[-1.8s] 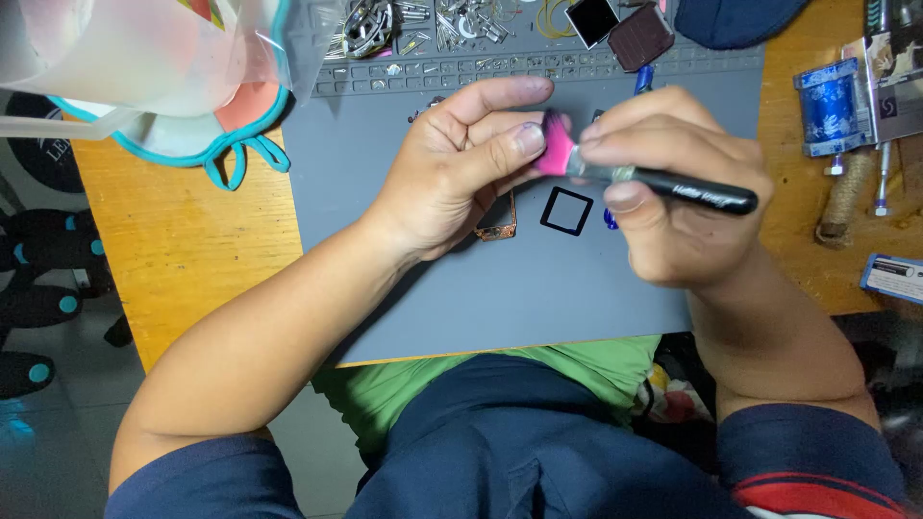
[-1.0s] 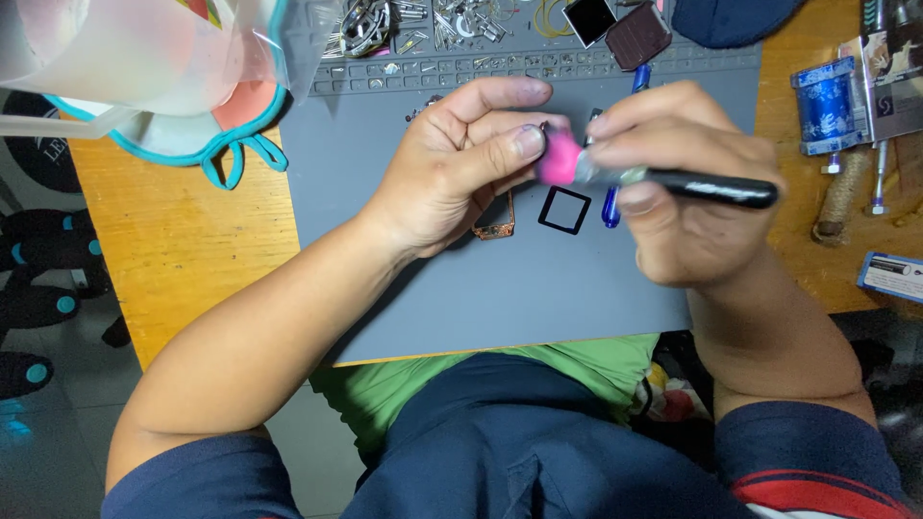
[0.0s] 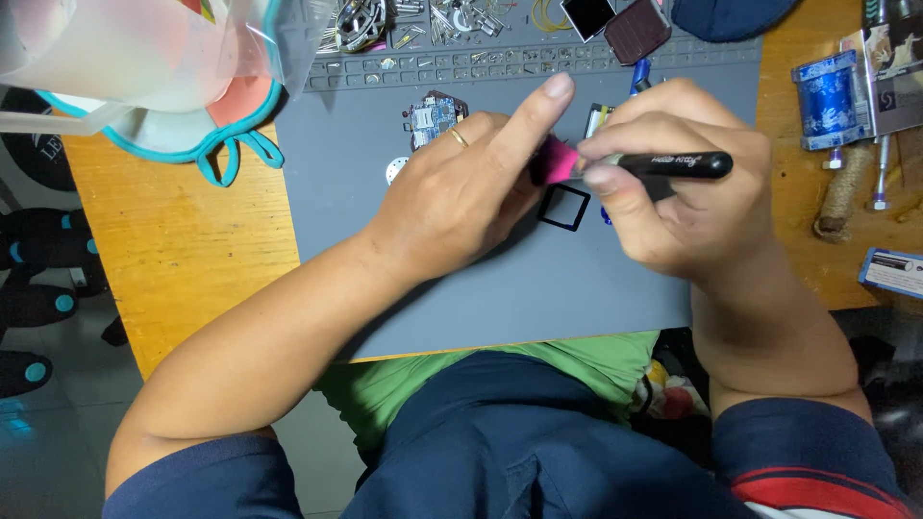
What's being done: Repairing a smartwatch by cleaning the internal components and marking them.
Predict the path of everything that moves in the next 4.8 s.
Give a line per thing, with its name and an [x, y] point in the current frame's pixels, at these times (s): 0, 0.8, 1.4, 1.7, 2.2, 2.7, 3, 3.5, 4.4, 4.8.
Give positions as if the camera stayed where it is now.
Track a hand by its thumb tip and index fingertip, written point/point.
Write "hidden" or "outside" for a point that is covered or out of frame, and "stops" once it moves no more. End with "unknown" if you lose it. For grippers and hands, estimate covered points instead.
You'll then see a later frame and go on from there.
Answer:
pink-bristled brush with black handle: [635, 164] [722, 147] [778, 136] stops
tiny black watch component: [523, 159] [517, 173] [506, 175] [497, 167] [487, 170] hidden hidden hidden hidden hidden
left hand: [534, 160]/[551, 94] [508, 183]/[468, 77] [496, 263]/[462, 244] [485, 250]/[462, 236] [446, 229]/[460, 230] [441, 220]/[456, 241] [453, 217]/[459, 238] [437, 227]/[454, 243] [434, 320]/[502, 349] [473, 341]/[517, 352]
right hand: [590, 156]/[582, 152] [528, 169]/[522, 165] [505, 170]/[512, 171] [502, 161]/[487, 144] [494, 161]/[489, 167] [481, 164]/[479, 176] [478, 168]/[483, 165] [479, 164]/[477, 164] [477, 171]/[483, 162] [478, 173]/[484, 161]

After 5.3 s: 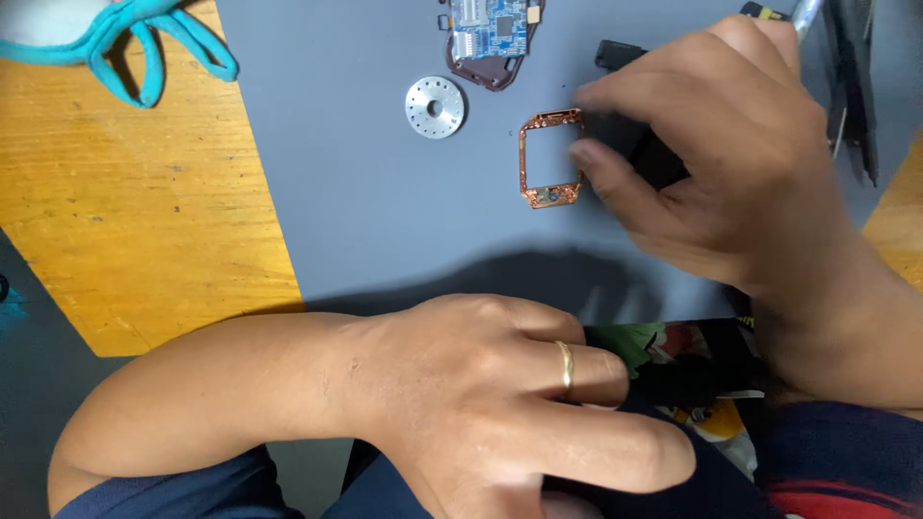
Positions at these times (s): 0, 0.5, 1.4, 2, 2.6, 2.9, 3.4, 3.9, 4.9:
blue circuit board: [490, 24] [490, 24] [508, 21] [625, 102] [674, 204] [731, 107] [679, 65] [671, 34] outside
left hand: [618, 490]/[666, 460] [499, 507]/[634, 490] [495, 74]/outside [654, 164]/[654, 19] [679, 260]/[695, 220] [743, 151]/[812, 46] [685, 115]/outside [664, 84]/outside [686, 71]/outside
right hand: [576, 129]/[586, 106] [581, 124]/[602, 90] [670, 68]/[673, 55] [655, 140]/[693, 11] [715, 200]/[789, 87] outside outside outside unknown

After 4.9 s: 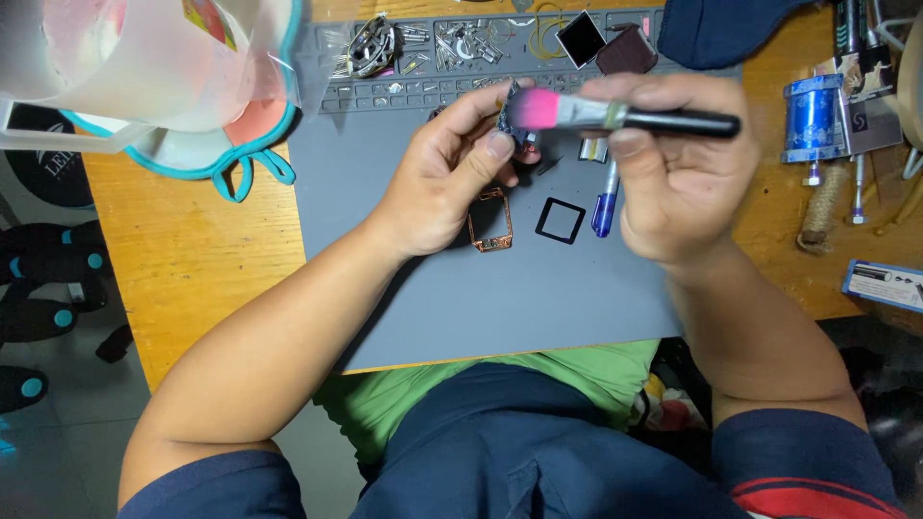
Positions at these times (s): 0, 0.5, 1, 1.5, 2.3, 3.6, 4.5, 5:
pink-bristled brush with black handle: [623, 115] [615, 119] [597, 136] [645, 107] [594, 108] [580, 165] [588, 168] [724, 90]
blue circuit board: [511, 114] [512, 118] [511, 124] [518, 124] [499, 111] [515, 138] [526, 152] [501, 132]
left hand: [507, 143]/[521, 89] [508, 143]/[522, 91] [499, 141]/[534, 112] [504, 144]/[531, 104] [488, 127]/[515, 94] [521, 158]/[507, 111] [541, 175]/[521, 133] [513, 156]/[495, 119]
right hand: [621, 129]/[648, 102] [608, 116]/[624, 101] [590, 145]/[608, 120] [643, 110]/[666, 89] [590, 113]/[606, 90] [572, 166]/[582, 148] [569, 177]/[579, 160] [695, 109]/[734, 64]

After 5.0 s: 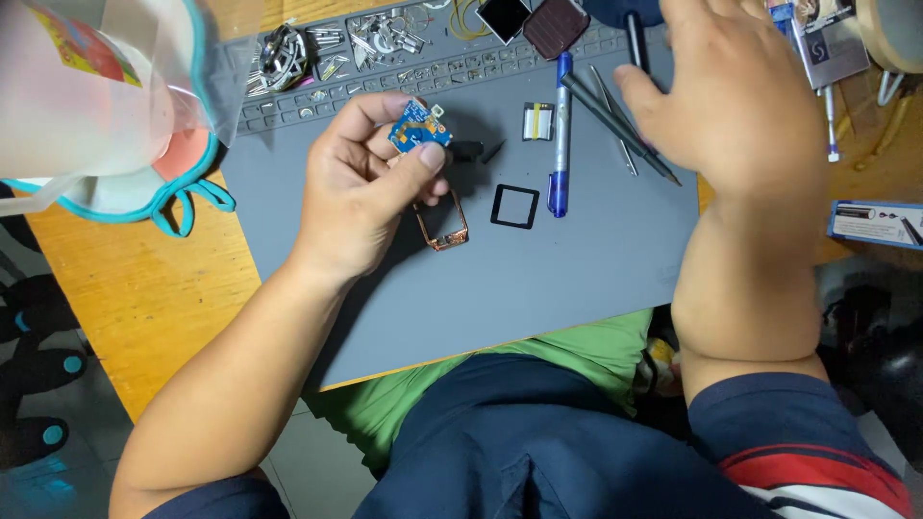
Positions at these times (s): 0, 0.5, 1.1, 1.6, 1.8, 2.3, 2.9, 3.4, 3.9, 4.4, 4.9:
pink-bristled brush with black handle: [637, 50] [579, 76] stops
blue circuit board: [418, 130] [417, 126] [422, 127] [422, 125] [415, 141] [428, 132] [461, 184] [445, 179] [425, 167] [419, 173] [415, 188]
blue and silver marker pen: [562, 131] [558, 132] [581, 27] [558, 26] [567, 11] [595, 1] [550, 136] [612, 160] [591, 160] [582, 186] [575, 210]
blue marker cap: [558, 195] [552, 198] hidden hidden hidden [520, 111] stops
left hand: [434, 154]/[411, 117] [412, 138]/[414, 122] [405, 132]/[417, 129] [385, 123]/[414, 125] [389, 129]/[420, 116] [397, 126]/[425, 97] [436, 210]/[449, 186] [418, 196]/[481, 151] [425, 174]/[454, 154] [430, 180]/[443, 161] [435, 187]/[442, 178]
right hand: [630, 71]/[663, 15] [551, 160]/[570, 126] [595, 42]/[565, 2] [562, 54]/[538, 49] [571, 37]/[551, 34] [576, 6]/outside [492, 174]/[535, 129] [579, 180]/[581, 137] [534, 170]/[552, 133] [519, 195]/[544, 161] [516, 215]/[529, 186]

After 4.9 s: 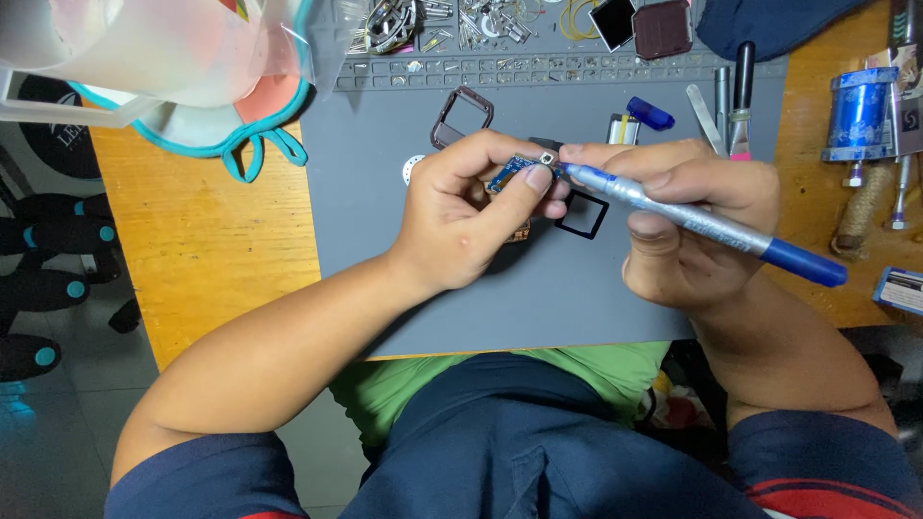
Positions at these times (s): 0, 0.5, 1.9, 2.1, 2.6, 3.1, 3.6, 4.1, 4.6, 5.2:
blue and silver marker pen: [701, 223] [684, 232] [685, 233] [683, 235] [682, 233] [684, 236] stops
right hand: [643, 217]/[657, 191] [629, 226]/[649, 196] [631, 227]/[651, 198] [627, 231]/[641, 202] [629, 232]/[645, 198] [628, 230]/[638, 201] [628, 224]/[647, 195] stops

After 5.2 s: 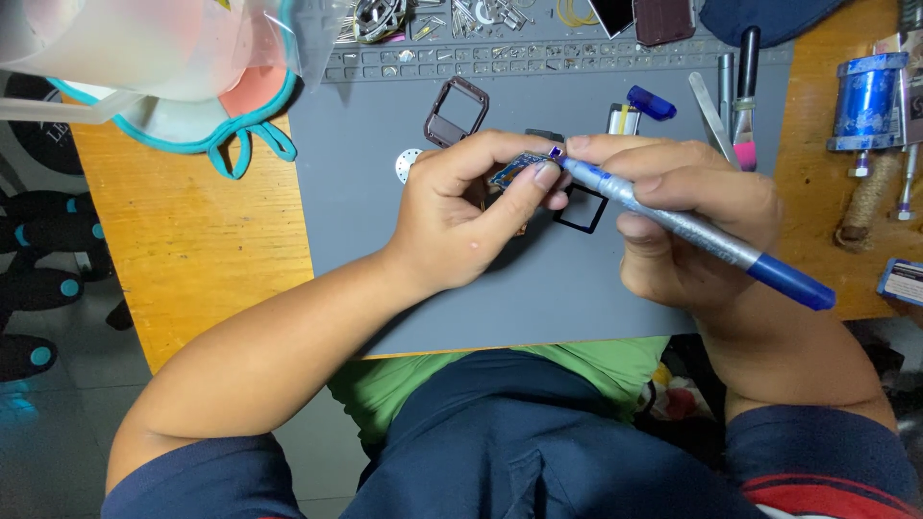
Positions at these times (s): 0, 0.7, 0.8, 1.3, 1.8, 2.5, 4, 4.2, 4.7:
blue and silver marker pen: [695, 231] [698, 231] [700, 228] [705, 226] [707, 228] [711, 228] [703, 228] [709, 229] [761, 198]
right hand: [631, 224]/[649, 194] [635, 225]/[647, 199] [641, 221]/[656, 194] [645, 222]/[664, 190] [648, 219]/[666, 193] [648, 218]/[672, 191] [643, 221]/[656, 194] [650, 223]/[667, 191] [705, 188]/[731, 158]

